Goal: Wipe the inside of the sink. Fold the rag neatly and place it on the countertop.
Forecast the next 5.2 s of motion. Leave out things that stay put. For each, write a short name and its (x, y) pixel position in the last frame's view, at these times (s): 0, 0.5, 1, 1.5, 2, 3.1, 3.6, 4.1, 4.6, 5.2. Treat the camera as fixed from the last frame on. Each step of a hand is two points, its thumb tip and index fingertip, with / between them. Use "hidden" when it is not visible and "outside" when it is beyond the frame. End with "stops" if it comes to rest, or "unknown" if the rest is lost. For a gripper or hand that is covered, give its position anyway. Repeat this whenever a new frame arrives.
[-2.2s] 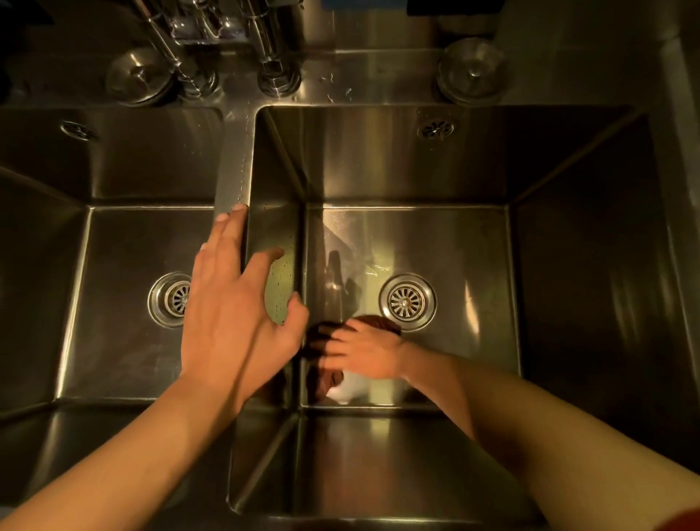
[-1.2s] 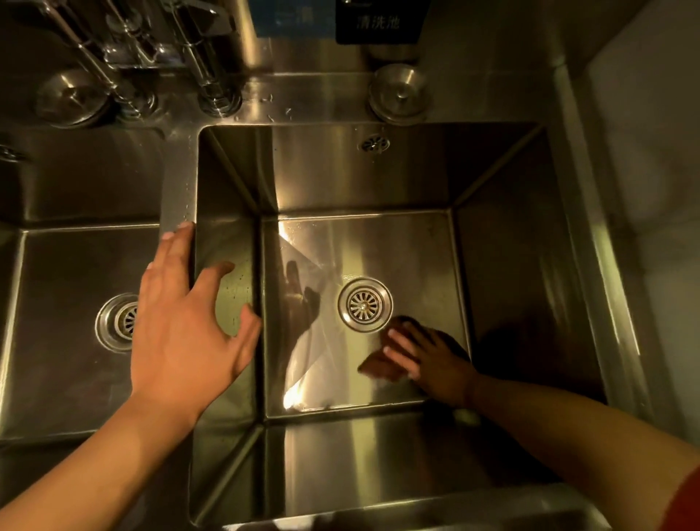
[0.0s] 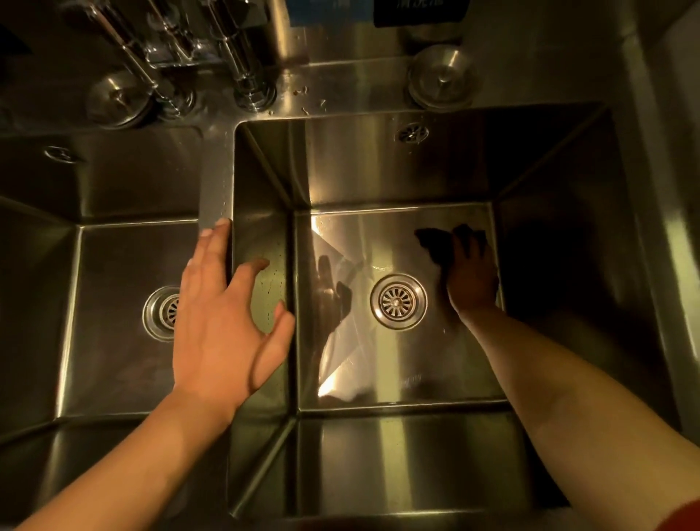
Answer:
dark maroon rag: (448, 243) (446, 371) (493, 391) (572, 330) hidden hidden hidden hidden hidden hidden
left hand: (283, 306)/(265, 266) (282, 306)/(265, 268) (279, 315)/(252, 260) (262, 415)/(242, 284) unknown
right hand: (460, 262)/(462, 232) (458, 360)/(452, 369) (487, 370)/(474, 360) (588, 311)/(553, 246) unknown

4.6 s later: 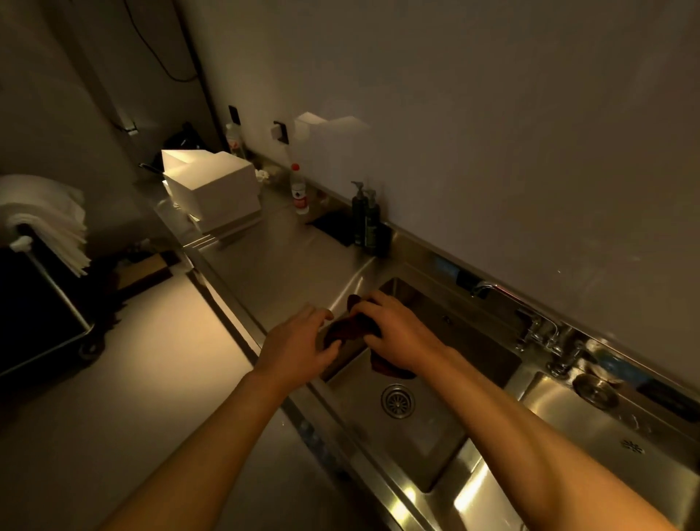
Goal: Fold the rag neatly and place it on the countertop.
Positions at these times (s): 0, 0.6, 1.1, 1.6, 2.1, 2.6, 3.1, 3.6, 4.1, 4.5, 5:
dark maroon rag: (359, 331) (286, 270) (303, 259) (314, 244) (313, 257) (290, 279) (297, 291) (299, 286) (310, 259) (312, 267) (315, 273)
left hand: (344, 342)/(337, 317) (236, 284)/(238, 272) (242, 266)/(245, 259) (270, 241)/(272, 236) (290, 248)/(296, 245) (286, 258)/(291, 258) (293, 281)/(311, 274) (300, 261)/(303, 263) (315, 229)/(314, 233) (324, 236)/(326, 240) (333, 240)/(339, 241)
right hand: (363, 336)/(351, 315) (286, 270)/(279, 252) (304, 258)/(300, 243) (314, 245)/(313, 231) (312, 259)/(319, 248) (291, 275)/(316, 266) (307, 290)/(321, 281) (317, 288)/(318, 286) (350, 259)/(348, 257) (349, 278)/(356, 275) (340, 262)/(339, 263)

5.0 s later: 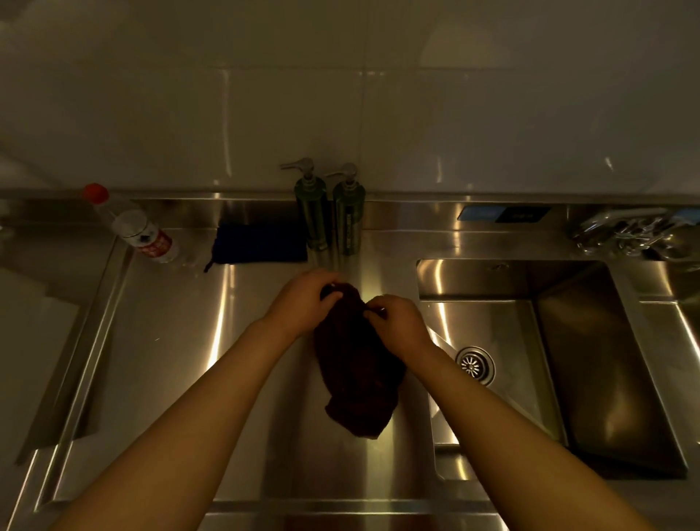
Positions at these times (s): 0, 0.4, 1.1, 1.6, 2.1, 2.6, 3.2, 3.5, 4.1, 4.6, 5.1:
dark maroon rag: (359, 363) (362, 347) (356, 333) (355, 337) (358, 368) (358, 368) (361, 389) (360, 392) (361, 382) stops
left hand: (339, 293)/(343, 285) (320, 303)/(326, 297) (336, 352)/(337, 337) (330, 389)/(331, 390) (289, 381)/(294, 380) (364, 480)/(370, 450) (286, 496)/(303, 492) (318, 406)/(324, 381) (316, 338)/(304, 301) (303, 330)/(299, 283) (322, 356)/(310, 302)
right hand: (368, 312)/(362, 312) (410, 272)/(405, 274) (391, 358)/(387, 345) (382, 399)/(377, 389) (417, 477)/(414, 473) (399, 429)/(395, 410) (436, 435)/(428, 427) (393, 380)/(389, 347) (393, 332)/(391, 284) (396, 328)/(400, 283) (381, 308)/(389, 266)

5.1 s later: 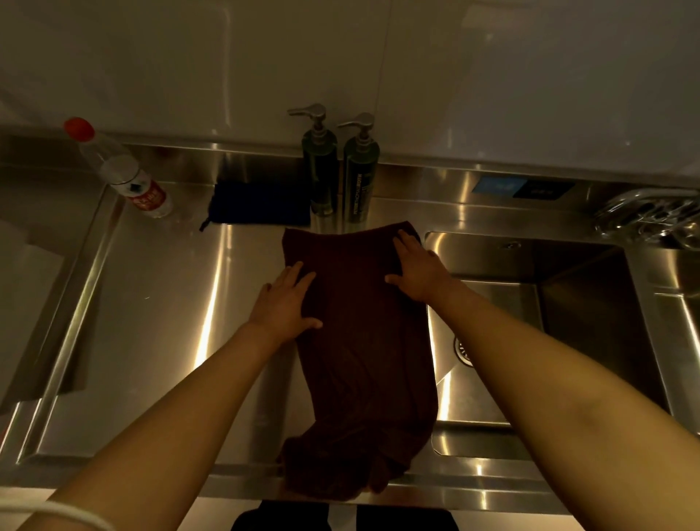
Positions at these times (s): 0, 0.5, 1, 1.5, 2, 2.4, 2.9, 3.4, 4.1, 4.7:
dark maroon rag: (362, 353) (356, 348) (351, 350) (351, 349) (353, 340) (353, 330) (354, 319) (353, 311) stops
left hand: (322, 325)/(311, 269) (298, 319)/(300, 264) (321, 400)/(335, 372) (324, 471)/(328, 422) (368, 467)/(368, 411) (342, 412)/(347, 399) (285, 325)/(292, 314) (294, 323)/(296, 295) (307, 330)/(309, 325) (287, 239)/(289, 244)
right hand: (386, 279)/(397, 236) (394, 274)/(403, 227) (366, 416)/(366, 389) (404, 413)/(394, 405) (417, 389)/(421, 386) (419, 401)/(414, 388) (431, 306)/(425, 309) (400, 284)/(412, 277) (391, 286)/(390, 281) (399, 243)/(403, 241)

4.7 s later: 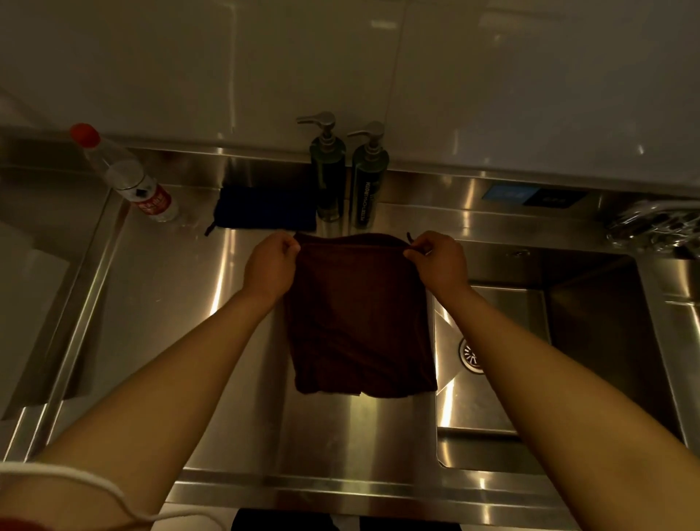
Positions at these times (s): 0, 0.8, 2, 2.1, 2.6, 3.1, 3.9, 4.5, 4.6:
dark maroon rag: (361, 317) (362, 314) (358, 322) (358, 323) (360, 344) (354, 379) (355, 379) (354, 392) (355, 393)
left hand: (293, 246)/(295, 251) (291, 274)/(296, 267) (301, 387)/(300, 389) (297, 387)/(297, 387) (278, 422)/(289, 412) (273, 472)/(283, 464) (279, 443)/(273, 436) (259, 480)/(257, 483) (259, 480)/(257, 479)
right hand: (406, 251)/(411, 249) (407, 264)/(427, 244) (432, 393)/(435, 387) (435, 392)/(437, 387) (444, 422)/(441, 416) (429, 475)/(425, 469) (428, 452)/(430, 441) (438, 481)/(443, 475) (443, 478)/(448, 466)

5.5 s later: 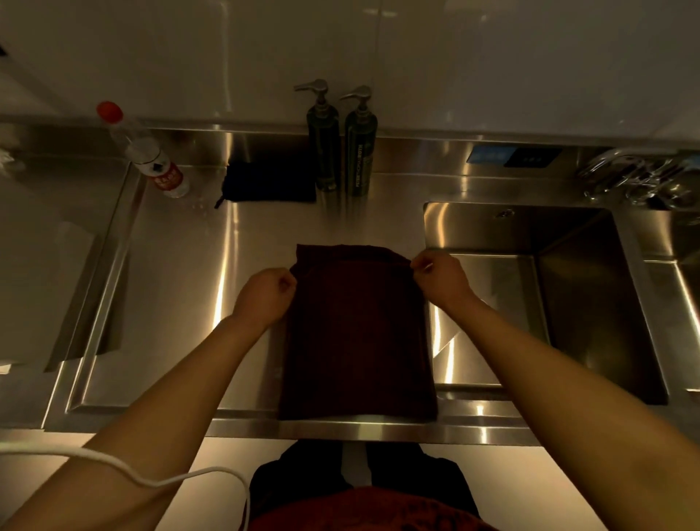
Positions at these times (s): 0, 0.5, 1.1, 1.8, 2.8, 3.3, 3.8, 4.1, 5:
dark maroon rag: (358, 334) (357, 333) (357, 332) (358, 324) (359, 326) (358, 326) (358, 325) (359, 325) (359, 316)
left hand: (290, 289)/(295, 289) (306, 257)/(305, 249) (294, 245)/(298, 234) (316, 261)/(311, 249) (287, 261)/(294, 261) (292, 258)/(297, 258) (291, 266)/(298, 260) (289, 261)/(295, 258) (283, 236)/(289, 236)
right hand: (422, 275)/(413, 271) (404, 272)/(410, 268) (402, 277)/(406, 274) (399, 265)/(400, 253) (422, 266)/(414, 262) (415, 246)/(417, 247) (405, 270)/(404, 259) (409, 270)/(410, 269) (424, 233)/(424, 231)

